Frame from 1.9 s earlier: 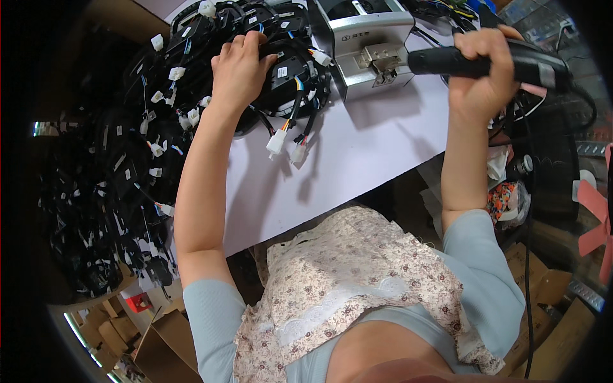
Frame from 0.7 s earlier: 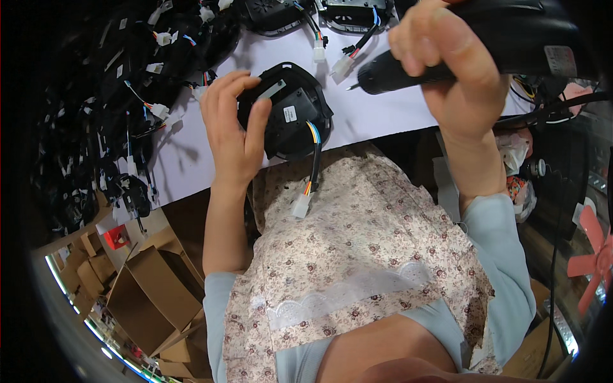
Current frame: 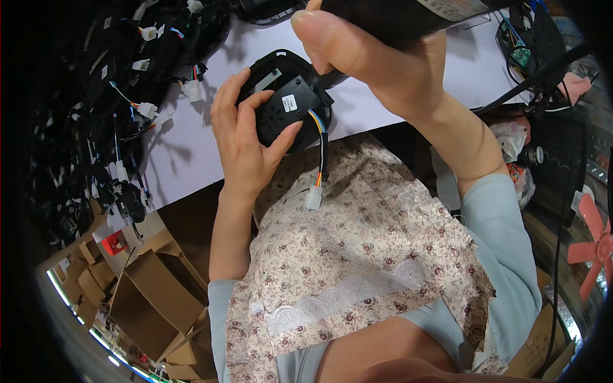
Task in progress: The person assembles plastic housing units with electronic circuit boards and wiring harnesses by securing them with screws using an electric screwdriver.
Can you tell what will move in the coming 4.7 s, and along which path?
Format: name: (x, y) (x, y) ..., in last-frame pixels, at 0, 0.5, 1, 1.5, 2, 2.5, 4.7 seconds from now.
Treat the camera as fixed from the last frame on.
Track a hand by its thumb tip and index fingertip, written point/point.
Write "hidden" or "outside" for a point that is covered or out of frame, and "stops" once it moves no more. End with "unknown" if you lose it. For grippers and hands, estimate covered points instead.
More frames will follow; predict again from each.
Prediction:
black electric screwdriver: (388, 21) (331, 28) (570, 43) (543, 4) (276, 80) (243, 85) hidden
black plastic housing with wiring harness: (283, 103) (286, 105) (286, 96) (284, 98) (288, 99) (288, 103) (223, 204)
left hand: (296, 124)/(266, 97) (296, 121)/(267, 94) (293, 120)/(273, 89) (283, 134)/(253, 100) (289, 121)/(262, 92) (292, 124)/(261, 94) (222, 221)/(227, 217)
right hand: (299, 44)/(300, 4) (273, 75)/(256, 30) unknown

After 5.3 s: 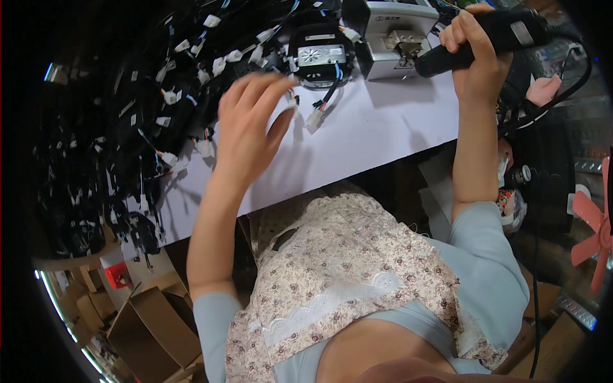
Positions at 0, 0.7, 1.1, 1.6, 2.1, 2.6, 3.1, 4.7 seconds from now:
black electric screwdriver: (479, 44) (472, 88) (437, 83) (425, 85) (401, 79) (469, 65) (438, 39) (470, 65)
black plastic housing with blue-wired harness: (321, 55) (338, 117) (339, 121) (340, 122) (340, 127) (335, 126) (331, 127) (271, 170)
left hand: (281, 117)/(284, 90) (332, 144)/(340, 104) (334, 146)/(335, 112) (337, 146)/(336, 112) (338, 145)/(336, 113) (341, 150)/(336, 115) (325, 162)/(300, 129) (282, 201)/(253, 179)
right hand: (466, 21)/(466, 8) (458, 62)/(464, 49) (402, 69)/(411, 50) (394, 67)/(403, 49) (357, 81)/(365, 61) (434, 34)/(448, 16) (425, 19)/outside (503, 45)/(502, 22)

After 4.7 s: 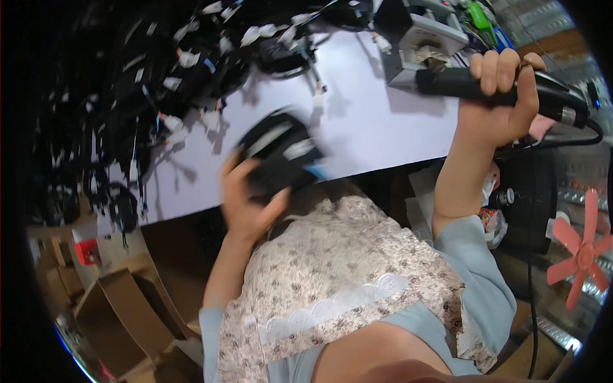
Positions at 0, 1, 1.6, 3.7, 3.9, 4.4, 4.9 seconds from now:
black electric screwdriver: (498, 88) (503, 86) (451, 92) (484, 64) (475, 54) (402, 79) (343, 68)
black plastic housing with wiring harness: (283, 53) (281, 53) (306, 119) (317, 120) (326, 120) (328, 120) (323, 124)
left hand: (281, 190)/(254, 162) (287, 71)/(269, 42) (313, 153)/(304, 114) (317, 155)/(298, 106) (313, 147)/(303, 109) (316, 144)/(304, 112) (317, 144)/(300, 113)
right hand: (528, 79)/(531, 61) (508, 68)/(507, 56) (441, 66)/(447, 51) (479, 43)/(489, 36) (461, 35)/(473, 22) (413, 57)/(416, 44) (296, 73)/(304, 47)

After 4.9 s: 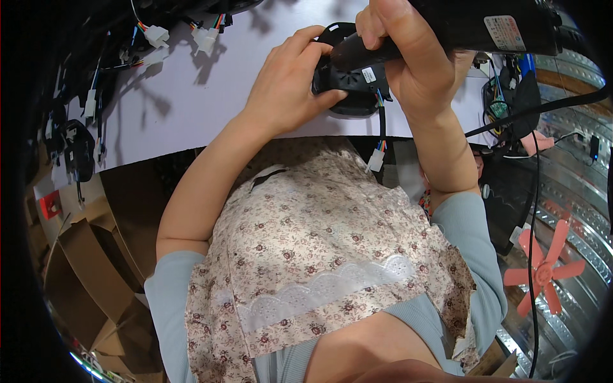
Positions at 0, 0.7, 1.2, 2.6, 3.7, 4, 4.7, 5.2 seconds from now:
black electric screwdriver: (441, 29) (437, 43) (548, 112) (546, 110) (506, 88) (486, 73) (482, 79) (484, 79)
black plastic housing with wiring harness: (349, 72) (348, 74) (201, 135) hidden hidden hidden hidden hidden
left hand: (334, 91)/(326, 51) (336, 94)/(331, 52) (216, 161)/(178, 145) unknown
right hand: (379, 4)/outside (352, 34)/(377, 17) (564, 116)/(575, 103) (558, 100)/(566, 103) (519, 54)/(525, 48) (459, 42)/(476, 31) (468, 45)/(485, 37) (469, 54)/(482, 41)

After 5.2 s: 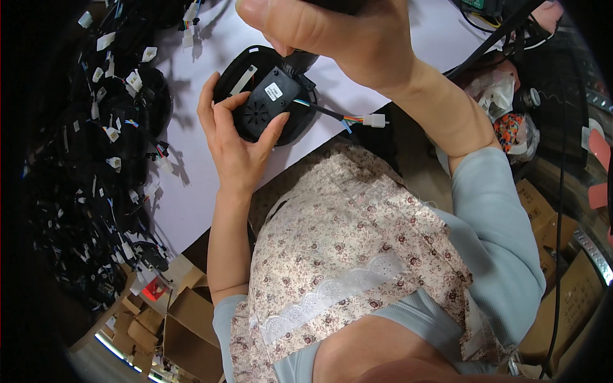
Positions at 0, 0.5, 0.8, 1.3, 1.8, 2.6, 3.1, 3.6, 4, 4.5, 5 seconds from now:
black electric screwdriver: (321, 14) (265, 9) hidden hidden (176, 72) (191, 80) outside outside outside hidden outside
black plastic housing with wiring harness: (265, 96) (268, 100) (265, 96) (260, 96) (268, 92) (270, 97) (223, 222) hidden hidden hidden hidden
black plastic housing with wiring harness: hidden hidden hidden hidden hidden hidden (104, 183) (104, 183) (104, 183) (97, 212) (240, 117)
left hand: (281, 117)/(245, 97) (284, 115)/(246, 96) (284, 115)/(247, 96) (269, 137)/(230, 109) (275, 119)/(238, 99) (278, 120)/(241, 98) (246, 229)/(219, 237) (190, 259)/(183, 254) (108, 184)/(101, 185) (101, 216)/(88, 218) (243, 118)/(211, 98)
right hand: (255, 27)/outside (214, 67)/(207, 36) unknown

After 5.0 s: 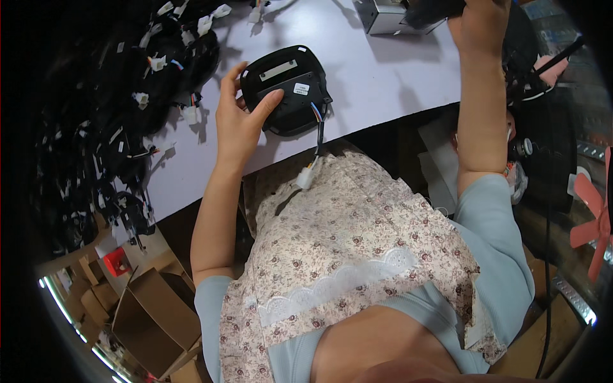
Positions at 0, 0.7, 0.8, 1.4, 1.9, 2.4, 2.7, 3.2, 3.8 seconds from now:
black electric screwdriver: (445, 6) (366, 34) (362, 33) (355, 30) (348, 31) (348, 33) (347, 33) (328, 26) (461, 14)
left hand: (281, 98)/(256, 74) (294, 116)/(275, 88) stops
right hand: outside (317, 26)/(327, 1) (313, 30)/(321, 5) (326, 4)/outside (314, 2)/outside (310, 12)/(311, 1) (307, 15)/(307, 2) (285, 42)/(285, 23) (432, 1)/outside

